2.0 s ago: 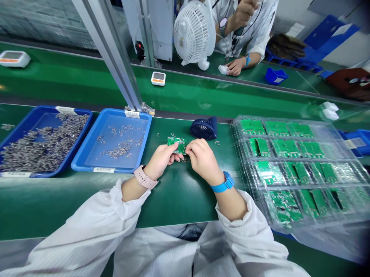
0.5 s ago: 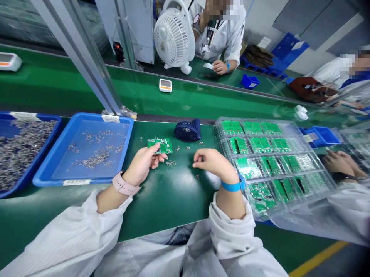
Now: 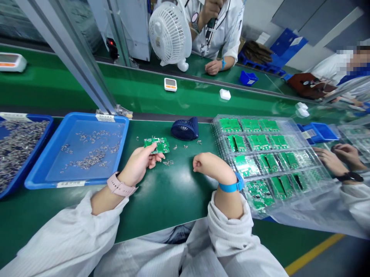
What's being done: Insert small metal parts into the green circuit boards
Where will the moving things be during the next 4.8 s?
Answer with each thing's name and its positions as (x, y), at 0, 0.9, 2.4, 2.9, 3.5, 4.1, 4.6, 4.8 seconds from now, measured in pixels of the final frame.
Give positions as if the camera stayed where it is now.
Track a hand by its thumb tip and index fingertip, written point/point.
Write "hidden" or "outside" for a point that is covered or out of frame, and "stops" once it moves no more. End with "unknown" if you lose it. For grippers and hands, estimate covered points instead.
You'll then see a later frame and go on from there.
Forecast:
small metal part: hidden (197, 159) (192, 155) (189, 154) (185, 152) (184, 151) (179, 145) (177, 147)
right hand: (197, 167)/(196, 169) (199, 162)/(200, 160) (193, 156)/(193, 155) (186, 162)/(190, 162) (190, 156)/(188, 157) (188, 154)/(186, 156) (183, 148)/(180, 150) (181, 148)/(178, 150)

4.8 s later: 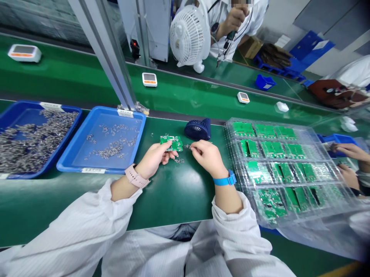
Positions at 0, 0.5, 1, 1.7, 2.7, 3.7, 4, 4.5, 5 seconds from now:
green circuit board: (171, 143) (169, 137) (169, 137) (164, 135) (164, 134) (172, 143) (171, 144) (172, 144) (197, 163)
left hand: (174, 140)/(175, 154) (170, 136)/(177, 146) (171, 137)/(178, 146) (160, 134)/(170, 142) (161, 133)/(174, 143) (174, 143)/(179, 153) (173, 142)/(179, 154) (173, 143)/(178, 154) (173, 151)/(184, 159)
right hand: (193, 148)/(189, 149) (190, 149)/(187, 150) (190, 149)/(188, 150) (166, 165)/(167, 165) (172, 162)/(166, 162) (189, 146)/(186, 148) (188, 149)/(182, 151) (187, 149)/(182, 151) (215, 171)/(209, 164)

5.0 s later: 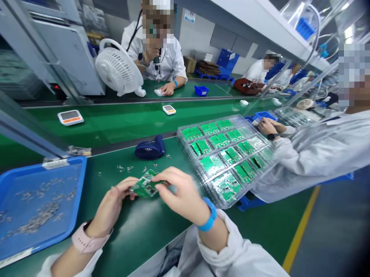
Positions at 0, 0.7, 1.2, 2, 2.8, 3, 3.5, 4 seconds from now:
green circuit board: (146, 185) (217, 160) hidden hidden hidden hidden hidden hidden
green circuit board: hidden hidden hidden (209, 164) (167, 178) (128, 182) (133, 176) hidden
left hand: (118, 184)/(139, 185) (119, 177)/(137, 180) (122, 177)/(137, 181) (124, 178)/(138, 182) (119, 178)/(135, 184) (117, 176)/(128, 178) (134, 193)/(137, 185) (127, 188)/(128, 186)
right hand: (159, 185)/(152, 181) (223, 154)/(218, 152) (211, 163)/(209, 158) (217, 162)/(211, 158) (176, 182)/(170, 183) (136, 192)/(133, 194) outside (121, 209)/(110, 204)

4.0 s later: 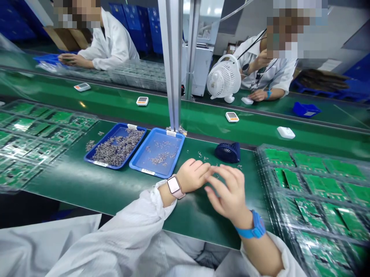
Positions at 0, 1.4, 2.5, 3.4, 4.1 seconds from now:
left hand: (211, 174)/(211, 173) (202, 155)/(201, 156) (199, 152)/(196, 153) (199, 152)/(195, 155) (207, 161)/(204, 156)
right hand: (209, 186)/(206, 178) (236, 165)/(232, 161) (214, 167)/(211, 166) (216, 166)/(214, 167) (217, 169)/(221, 163)

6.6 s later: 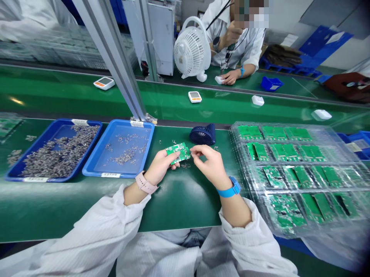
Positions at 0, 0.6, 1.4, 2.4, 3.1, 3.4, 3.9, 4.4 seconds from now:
green circuit board: (178, 152) (177, 155) (177, 154) (170, 146) (177, 152) stops
small metal part: (190, 150) (185, 155) (183, 156) hidden hidden hidden hidden hidden
small metal part: hidden hidden hidden (195, 157) (188, 154) stops
left hand: (182, 151)/(181, 155) (183, 153)/(180, 159) (181, 152)/(178, 157) (171, 144)/(166, 151) (180, 149)/(177, 155) stops
right hand: (195, 155)/(189, 152) (190, 161)/(182, 157) (189, 160)/(182, 156) (198, 159)/(194, 156) (195, 154)/(188, 156) (192, 156)/(187, 157) (191, 157)/(187, 160) (189, 159)/(185, 157)

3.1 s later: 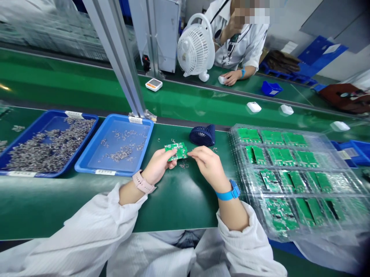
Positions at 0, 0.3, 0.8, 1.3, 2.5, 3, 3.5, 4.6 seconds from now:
green circuit board: (176, 152) (178, 153) (177, 153) (178, 152) (266, 178) hidden hidden hidden
green circuit board: hidden hidden hidden hidden (258, 155) (256, 154) (235, 175) (175, 147)
left hand: (180, 148)/(176, 154) (181, 150)/(178, 156) (181, 150)/(177, 156) (181, 150)/(178, 156) (182, 156)/(189, 156) (183, 157)/(190, 157) (181, 156)/(189, 153) (175, 145)/(176, 144)
right hand: (195, 155)/(187, 156) (192, 156)/(186, 157) (190, 157)/(186, 160) (188, 159)/(185, 157) (276, 175)/(270, 169) (258, 157)/(263, 156) (256, 182)/(245, 175) (186, 161)/(184, 160)

